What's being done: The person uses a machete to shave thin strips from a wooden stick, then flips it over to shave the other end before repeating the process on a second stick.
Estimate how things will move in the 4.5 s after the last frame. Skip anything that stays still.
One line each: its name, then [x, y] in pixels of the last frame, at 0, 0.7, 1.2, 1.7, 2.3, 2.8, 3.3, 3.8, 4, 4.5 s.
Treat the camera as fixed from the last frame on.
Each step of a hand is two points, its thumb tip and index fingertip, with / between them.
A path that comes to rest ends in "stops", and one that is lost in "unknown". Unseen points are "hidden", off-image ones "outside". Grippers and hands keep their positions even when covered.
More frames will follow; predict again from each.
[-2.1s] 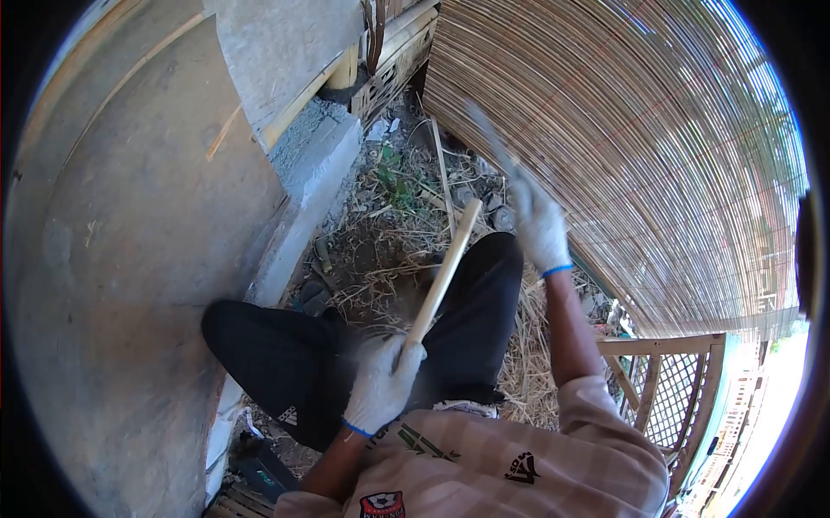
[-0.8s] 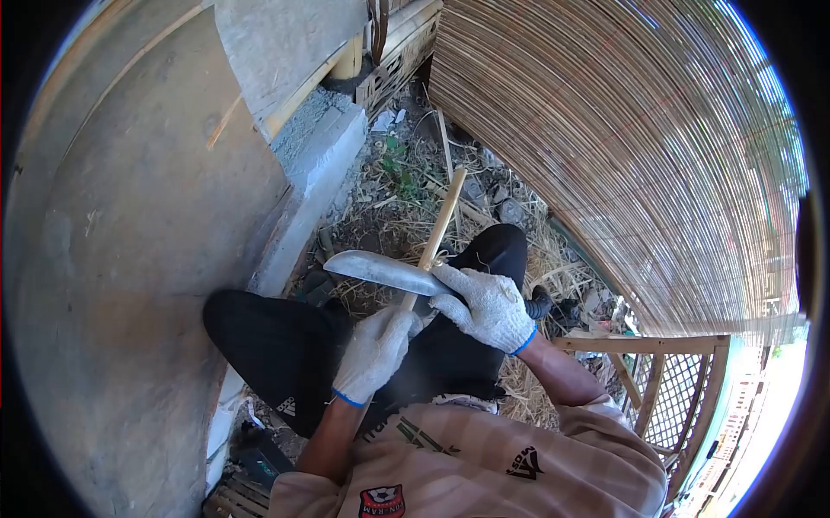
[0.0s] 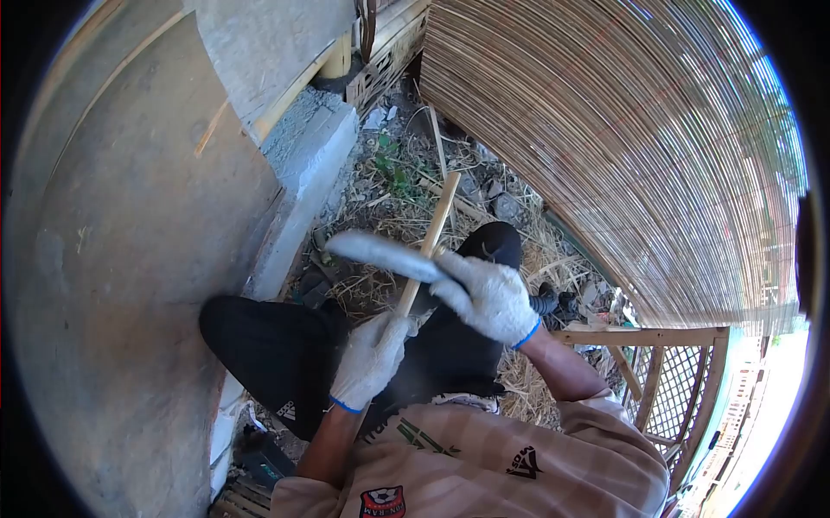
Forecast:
machete: [396, 258] [429, 174] [391, 279] [439, 180] [383, 283] [397, 279] [429, 199] [387, 295] [447, 196] [384, 301]
pale flat wooden stick: [414, 284] [418, 287] [414, 280] [423, 291] [410, 276] [423, 283] [422, 301] [412, 292] [426, 308] [412, 293]
left hand: [405, 318]/[414, 334] [405, 326]/[412, 343] [407, 311]/[406, 326] [412, 328]/[413, 339] [402, 314]/[400, 324] [412, 324]/[407, 334] [412, 335]/[405, 348] [405, 329]/[398, 336] [415, 342]/[407, 350] [407, 329]/[399, 337]
right hand: [436, 288]/[441, 264] [467, 212]/[471, 198] [432, 304]/[432, 273] [471, 217]/[476, 202] [422, 307]/[426, 278] [433, 308]/[435, 280] [465, 240]/[471, 224] [427, 317]/[431, 287] [476, 237]/[481, 222] [423, 326]/[425, 295]

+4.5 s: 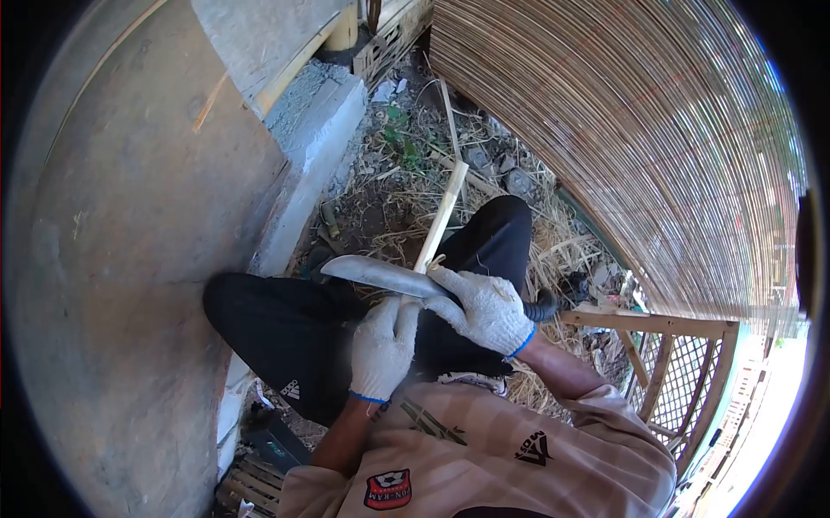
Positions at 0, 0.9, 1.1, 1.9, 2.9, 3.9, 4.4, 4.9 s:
machete: [390, 276] [400, 264] [403, 250] [405, 267] [429, 232] [409, 260] [450, 188] [496, 164]
pale flat wooden stick: [420, 268] [426, 264] [427, 264] [433, 272] [436, 286] [436, 272] [440, 279] [429, 264]
left hand: [414, 305]/[406, 314] [416, 305]/[407, 310] [418, 306]/[408, 315] [418, 312]/[420, 323] [423, 322]/[430, 339] [421, 313]/[428, 330] [427, 319]/[432, 336] [417, 306]/[420, 319]
right hand: [431, 303]/[433, 270] [440, 292]/[444, 257] [444, 280]/[448, 247] [445, 294]/[451, 268] [463, 267]/[471, 250] [451, 287]/[457, 262] [485, 228]/[490, 215] [520, 203]/[502, 202]

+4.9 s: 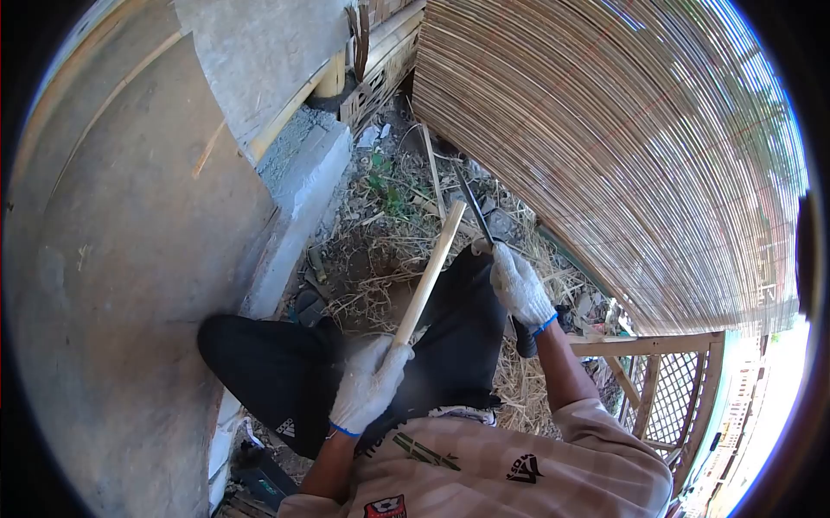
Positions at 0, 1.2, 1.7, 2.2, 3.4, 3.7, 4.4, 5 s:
machete: [476, 211] [382, 307] [380, 288] [390, 296] [491, 187] [377, 303] [431, 215] [383, 301]
pale flat wooden stick: [415, 308] [420, 284] [415, 264] [426, 278] [423, 289] [418, 276] [425, 302] [416, 289]
left hand: [406, 347]/[408, 360] [389, 364]/[400, 369] [390, 342]/[399, 353] [398, 356]/[401, 365] [392, 359]/[393, 363] [392, 349]/[387, 354] [401, 371]/[392, 378] [395, 357]/[386, 363]
right hand: [499, 247]/[482, 247] [425, 330]/[422, 305] [419, 314]/[424, 279] [429, 324]/[432, 290] [518, 230]/[523, 207] [417, 330]/[419, 300] [458, 256]/[461, 239] [415, 326]/[422, 302]

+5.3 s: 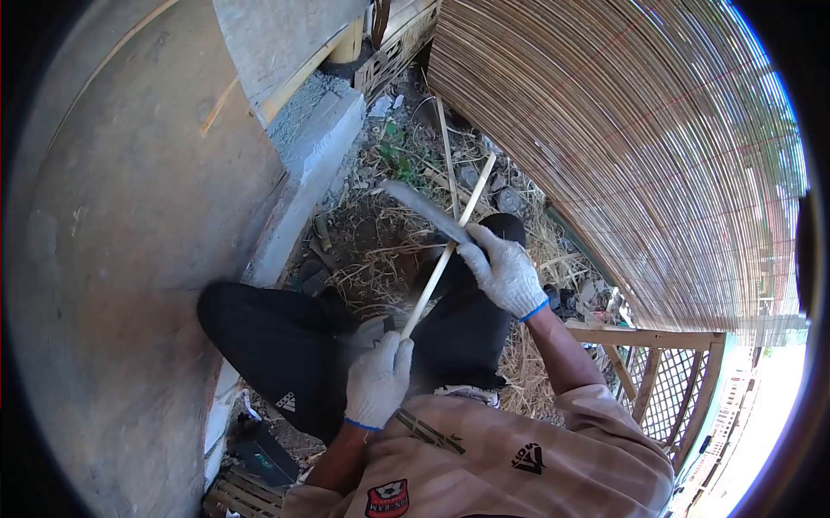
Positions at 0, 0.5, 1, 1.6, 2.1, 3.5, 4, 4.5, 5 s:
machete: [432, 214] [438, 186] [404, 257] [409, 269] [432, 247] [470, 209] [433, 276] [462, 234] [490, 192]
pale flat wooden stick: [434, 276] [437, 272] [433, 258] [440, 261] [451, 269] [459, 288] [457, 275] [460, 290] [455, 298]
left hand: [408, 341]/[399, 347] [412, 342]/[400, 347] [406, 334]/[397, 342] [411, 333]/[402, 344] [416, 337]/[413, 347] [421, 358]/[418, 372] [418, 349]/[416, 373] [420, 355]/[416, 384] [409, 359]/[410, 386]
right hand: [458, 246]/[466, 235] [470, 227]/[476, 213] [438, 286]/[444, 258] [440, 299]/[445, 273] [467, 277]/[473, 252] [497, 246]/[502, 232] [468, 306]/[472, 276] [493, 266]/[498, 244] [511, 228]/[514, 209]

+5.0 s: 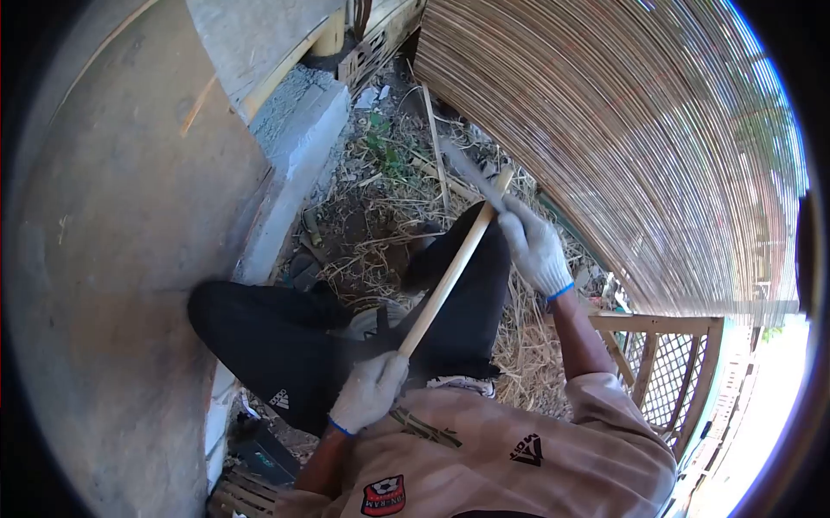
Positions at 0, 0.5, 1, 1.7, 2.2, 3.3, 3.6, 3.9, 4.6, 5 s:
machete: [476, 177] [399, 252] [395, 267] [383, 297] [391, 283] [382, 295] [420, 234] [382, 293] [422, 228] [442, 196]
pale flat wooden stick: [444, 287] [432, 257] [430, 260] [429, 253] [433, 252] [432, 245] [438, 263] [432, 247] [432, 262] [438, 262]
left hand: [398, 350]/[401, 378] [397, 333]/[394, 344] [399, 335]/[392, 344] [400, 331]/[392, 340] [406, 327]/[398, 332] [411, 322]/[402, 317] [413, 328]/[397, 338] [408, 326]/[396, 310] [407, 337]/[390, 327] [410, 335]/[391, 345]
right hand: [498, 214]/[501, 195] [439, 283]/[444, 253] [432, 296]/[436, 265] [420, 320]/[422, 288] [432, 309]/[435, 279] [425, 316]/[429, 282] [457, 266]/[461, 241] [422, 318]/[427, 287] [451, 261]/[459, 243] [458, 252]/[466, 237]

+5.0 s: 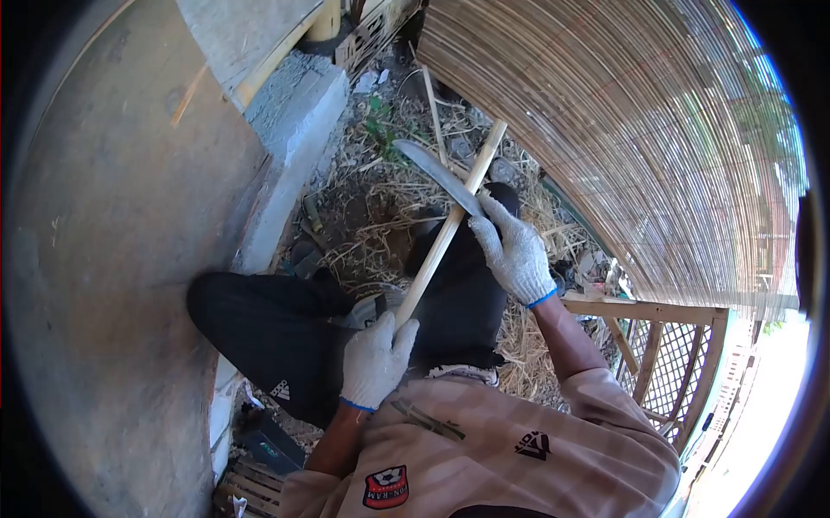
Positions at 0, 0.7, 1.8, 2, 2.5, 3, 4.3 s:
machete: [444, 179] [432, 203] [409, 231] [414, 221] [515, 121] [499, 151] [493, 161]
pale flat wooden stick: [440, 247] [440, 248] [437, 238] [442, 227] [454, 266] [413, 214] [415, 232]
left hand: [412, 323]/[393, 333] [415, 323]/[396, 334] [412, 317]/[394, 321] [417, 310]/[397, 318] [420, 338]/[403, 343] [390, 301]/[382, 317] [425, 154]/[434, 179]
right hand: [460, 238]/[468, 221] [460, 243]/[464, 224] [448, 257]/[451, 230] [455, 247]/[459, 217] [536, 153]/[532, 149] [495, 189]/[504, 192] [498, 195]/[505, 199]

